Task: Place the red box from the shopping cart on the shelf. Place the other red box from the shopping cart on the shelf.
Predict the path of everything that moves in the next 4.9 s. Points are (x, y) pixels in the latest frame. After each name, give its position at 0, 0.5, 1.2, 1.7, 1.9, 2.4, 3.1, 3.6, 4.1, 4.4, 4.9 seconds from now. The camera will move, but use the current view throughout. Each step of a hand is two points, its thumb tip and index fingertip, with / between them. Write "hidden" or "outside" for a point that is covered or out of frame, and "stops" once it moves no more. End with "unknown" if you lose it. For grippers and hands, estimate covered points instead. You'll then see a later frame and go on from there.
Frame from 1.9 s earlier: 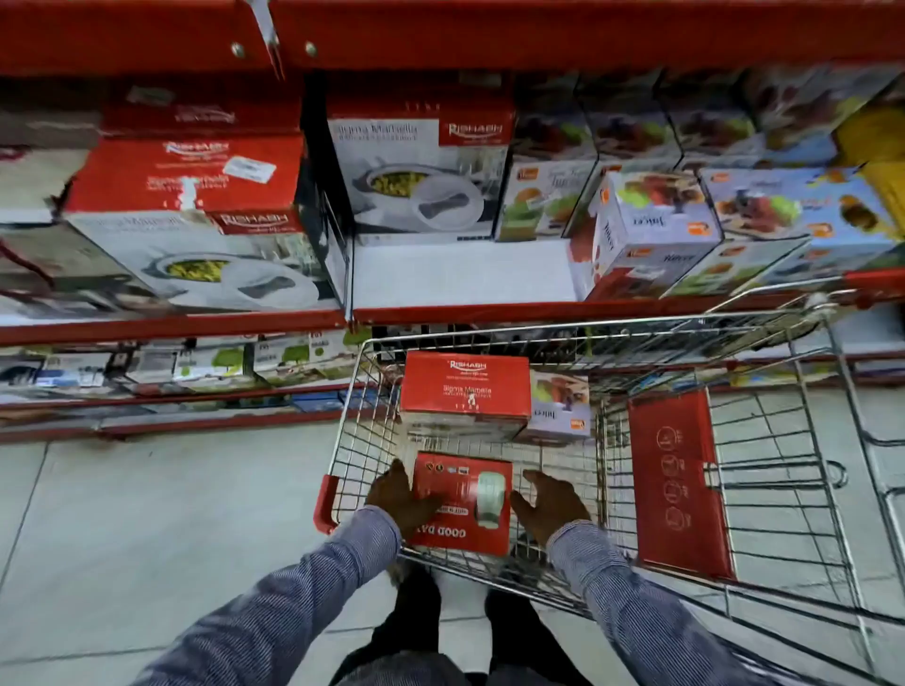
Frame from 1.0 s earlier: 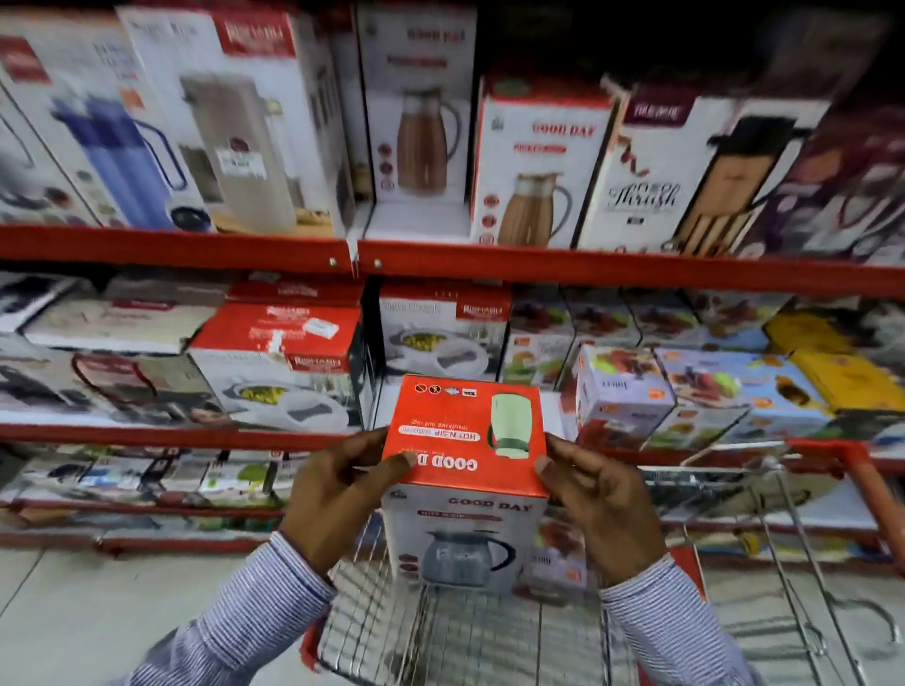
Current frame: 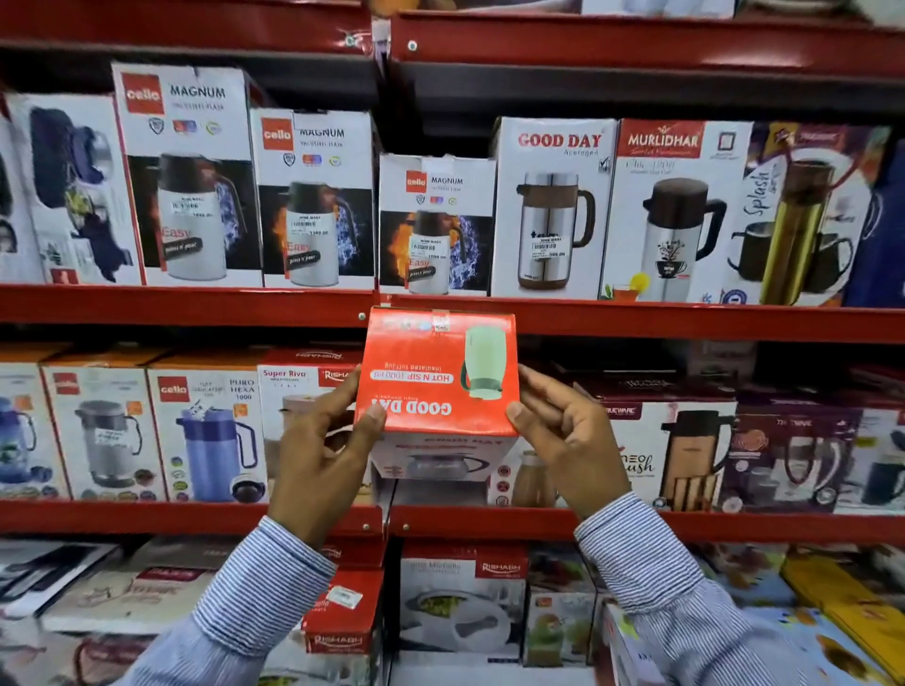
red and white Good Day flask box: (440, 393) (433, 422) (440, 434) (432, 430) stops
red and white Rishabh casserole box: outside outside outside outside outside outside outside outside (491, 635) (470, 629) (460, 640)
left hand: (379, 410)/(367, 365) (385, 408)/(383, 377) (399, 383)/(388, 364) (431, 447)/(398, 387) (450, 553)/(427, 476) outside outside outside (415, 624)/(407, 645) (397, 631)/(394, 634) (393, 636)/(379, 638)
right hand: (512, 412)/(518, 368) (483, 400)/(488, 376) (481, 388)/(486, 363) (477, 441)/(498, 391) (494, 545)/(516, 473) outside outside outside (573, 632)/(576, 620) (548, 638)/(552, 622) (531, 635)/(531, 622)

